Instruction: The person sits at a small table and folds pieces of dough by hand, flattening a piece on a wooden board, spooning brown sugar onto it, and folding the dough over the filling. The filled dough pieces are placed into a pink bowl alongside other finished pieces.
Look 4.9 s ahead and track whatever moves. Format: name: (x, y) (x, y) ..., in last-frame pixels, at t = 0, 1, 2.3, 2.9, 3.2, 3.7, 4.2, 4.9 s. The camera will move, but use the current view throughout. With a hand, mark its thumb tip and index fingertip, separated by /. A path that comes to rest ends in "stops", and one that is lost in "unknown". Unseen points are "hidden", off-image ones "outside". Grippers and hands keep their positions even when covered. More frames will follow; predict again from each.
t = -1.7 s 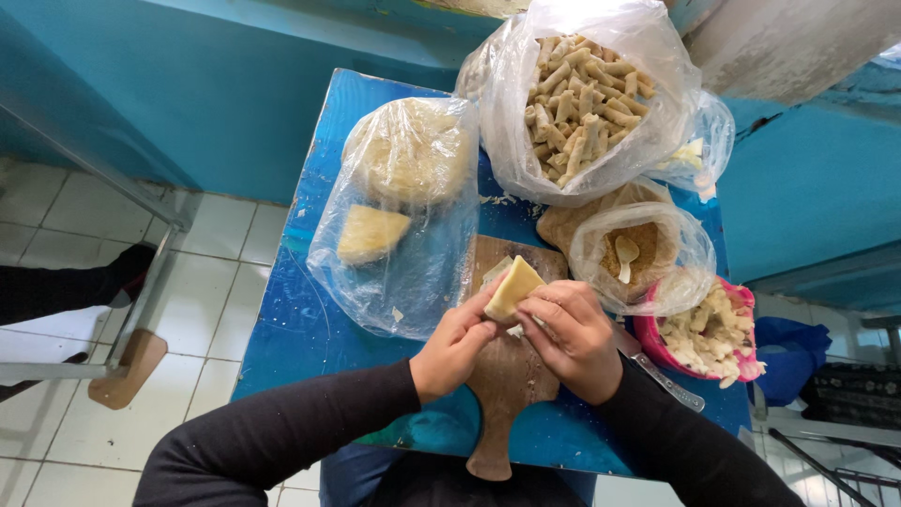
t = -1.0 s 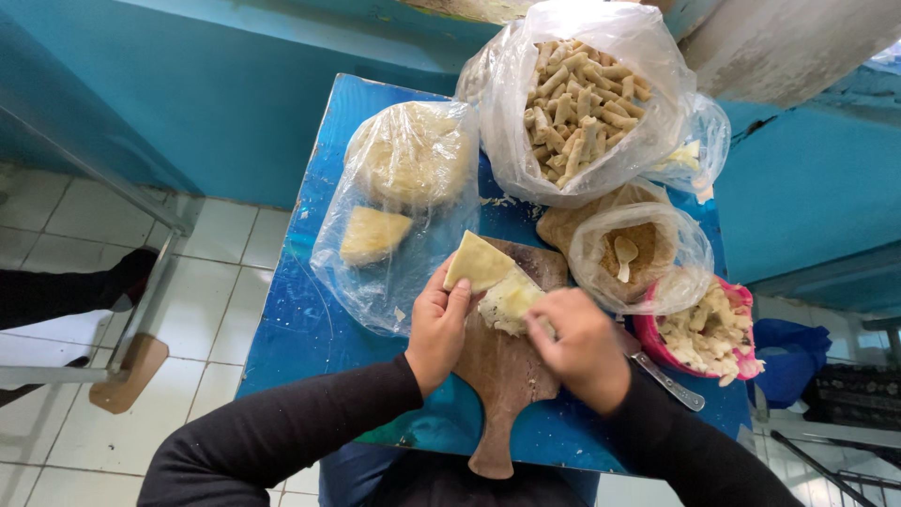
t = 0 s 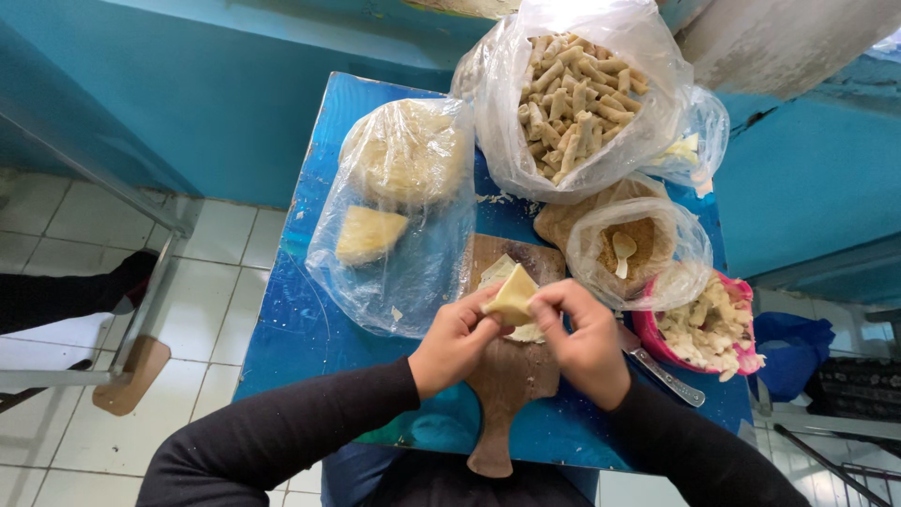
stack of thin yellow dough wrappers: (512, 294) (511, 288) (486, 269) (481, 265) (484, 266) (503, 280) (507, 290) (489, 275)
thin yellow dough sheet: hidden hidden (587, 280) (512, 314) (510, 318) (515, 337) (515, 337) hidden
thin yellow dough sheet: hidden hidden hidden hidden hidden hidden (539, 309) (496, 337)
left hand: (498, 318)/(510, 281) (509, 317)/(516, 277) (481, 290)/(490, 265) (470, 283)/(480, 264) (474, 284)/(485, 262) (492, 295)/(503, 273) (495, 301)/(513, 288) (466, 280)/(483, 264)
right hand: (537, 307)/(537, 306) (524, 324)/(515, 307) (620, 265)/(600, 260) (519, 355)/(512, 334) (524, 356)/(509, 334) (536, 333)/(543, 319) (582, 298)/(581, 291) (514, 344)/(506, 308)

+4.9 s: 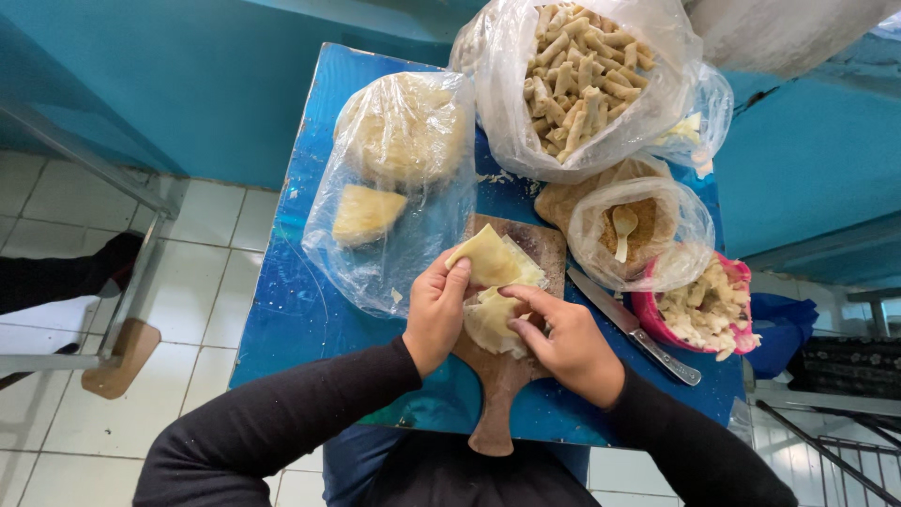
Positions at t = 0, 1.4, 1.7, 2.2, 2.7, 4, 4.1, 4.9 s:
stack of thin yellow dough wrappers: (486, 256) (482, 255) (508, 270) (513, 276) (512, 283) (500, 325) (506, 326) (516, 328)
thin yellow dough sheet: (494, 318) (504, 310) (511, 326) (511, 326) (511, 326) hidden hidden hidden
thin yellow dough sheet: hidden hidden hidden hidden (576, 255) (508, 292) (508, 292) hidden
left hand: (463, 262)/(480, 246) (458, 261)/(477, 245) (480, 293)/(505, 271) (507, 304)/(520, 284) (490, 289)/(506, 271) (487, 316)/(495, 304) (490, 319)/(494, 307) (481, 328)/(474, 298)
right hand: (511, 325)/(504, 290) (513, 325)/(516, 277) (528, 306)/(538, 287) (528, 307)/(524, 294) (616, 258)/(593, 254) (522, 331)/(522, 284) (523, 316)/(524, 277) (578, 295)/(608, 264)

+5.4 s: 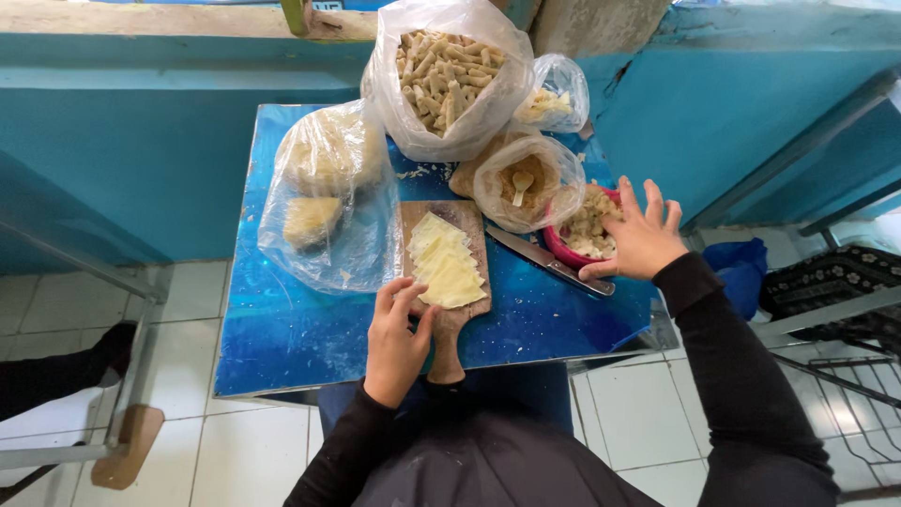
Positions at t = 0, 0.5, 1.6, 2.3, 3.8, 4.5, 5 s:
left hand: (437, 309)/(424, 287) (468, 349)/(459, 333) (453, 340)/(445, 330) (448, 319)/(442, 312) (442, 291)/(422, 250) (445, 294)/(426, 256) (443, 296)/(425, 258)
right hand: (569, 281)/(598, 223) (567, 285)/(591, 245) (588, 284)/(605, 255) (630, 291)/(639, 255) (487, 299)/(453, 279) (472, 249)/(426, 242) (468, 249)/(431, 230)

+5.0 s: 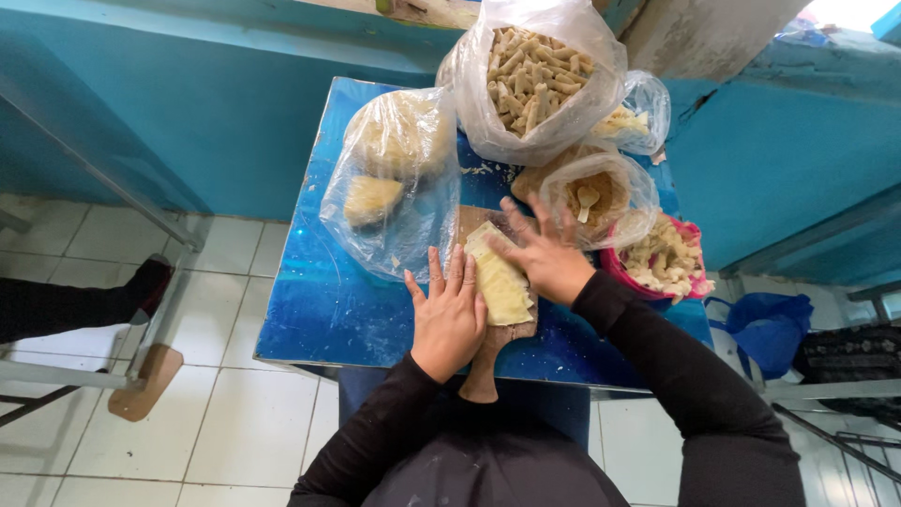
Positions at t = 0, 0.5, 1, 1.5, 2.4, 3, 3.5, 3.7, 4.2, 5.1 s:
white plastic spoon: (586, 201) (586, 201) (586, 201) (586, 201) (581, 208) (602, 205) (597, 218) (601, 219) (593, 247) (524, 307)
left hand: (479, 297)/(468, 257) (481, 294)/(469, 254) (479, 297)/(468, 257) (475, 300)/(465, 258) (471, 303)/(461, 260) (470, 303)/(461, 262) (464, 315)/(456, 273) (462, 313)/(454, 272) (478, 290)/(463, 255) (476, 317)/(470, 312)
right hand: (512, 255)/(479, 229) (502, 232)/(468, 206) (541, 302)/(496, 277) (543, 328)/(502, 318) (576, 238)/(578, 206) (607, 206)/(614, 197) (612, 219)/(611, 218) (620, 219)/(619, 219) (628, 250)/(618, 251) (563, 331)/(558, 319)

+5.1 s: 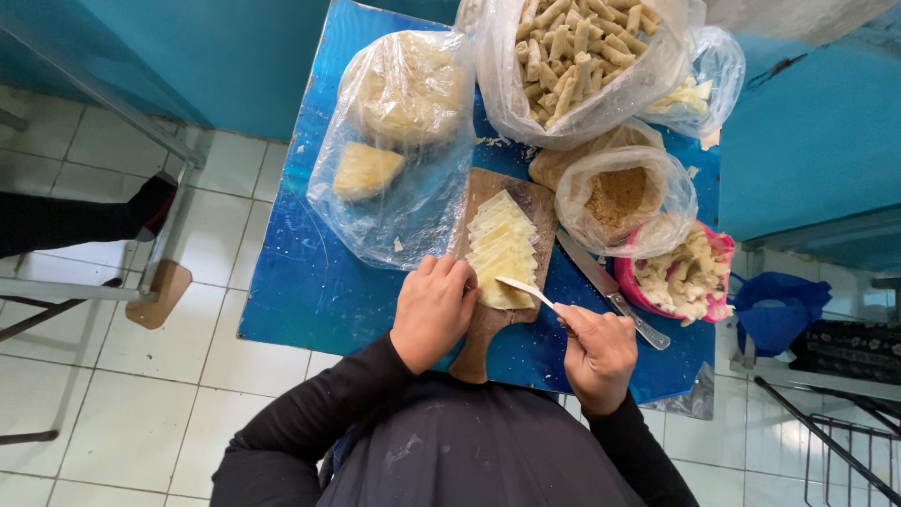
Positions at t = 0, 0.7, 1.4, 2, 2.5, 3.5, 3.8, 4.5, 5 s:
stack of thin yellow dough wrappers: (505, 284) (505, 284) (517, 302) (514, 304) (511, 305) (509, 302) (507, 297) (507, 288) (505, 282)
white plastic spoon: (528, 290) (558, 282) (631, 217) stops
left hand: (477, 291)/(471, 285) (487, 292)/(492, 273) (499, 307)/(508, 285) (497, 312)/(506, 294) (494, 320)/(509, 297) (498, 307)/(495, 295) (494, 312)/(497, 300) (495, 303)/(499, 295) (483, 299)/(495, 285)
right hand: (565, 317)/(562, 306) (606, 317)/(594, 305) (533, 322)/(543, 317) (525, 321)/(532, 315) (526, 317)/(530, 297) (516, 303)/(529, 306) (519, 307)/(517, 298) (519, 304)/(514, 294) (519, 294)/(518, 284)

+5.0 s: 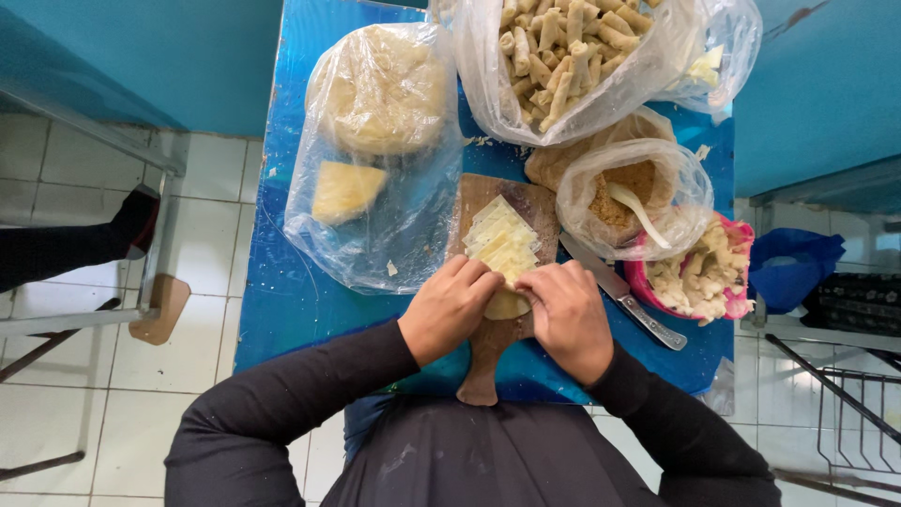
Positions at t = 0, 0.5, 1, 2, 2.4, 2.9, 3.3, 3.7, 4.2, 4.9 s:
stack of thin yellow dough wrappers: (508, 284) (507, 272) (619, 154) hidden hidden hidden hidden hidden hidden hidden
white plastic spoon: (636, 211) (636, 211) (636, 211) (639, 185) (655, 196) (586, 268) (531, 302) (622, 232) (638, 211) (638, 211)
right hand: (524, 291)/(521, 281) (531, 295)/(513, 272) (626, 188)/(649, 178) (659, 198)/(658, 190) (697, 197)/(691, 192) (632, 273)/(619, 267) (580, 338)/(560, 318) (665, 274)/(651, 260) (543, 295)/(552, 285) (526, 300)/(528, 289)

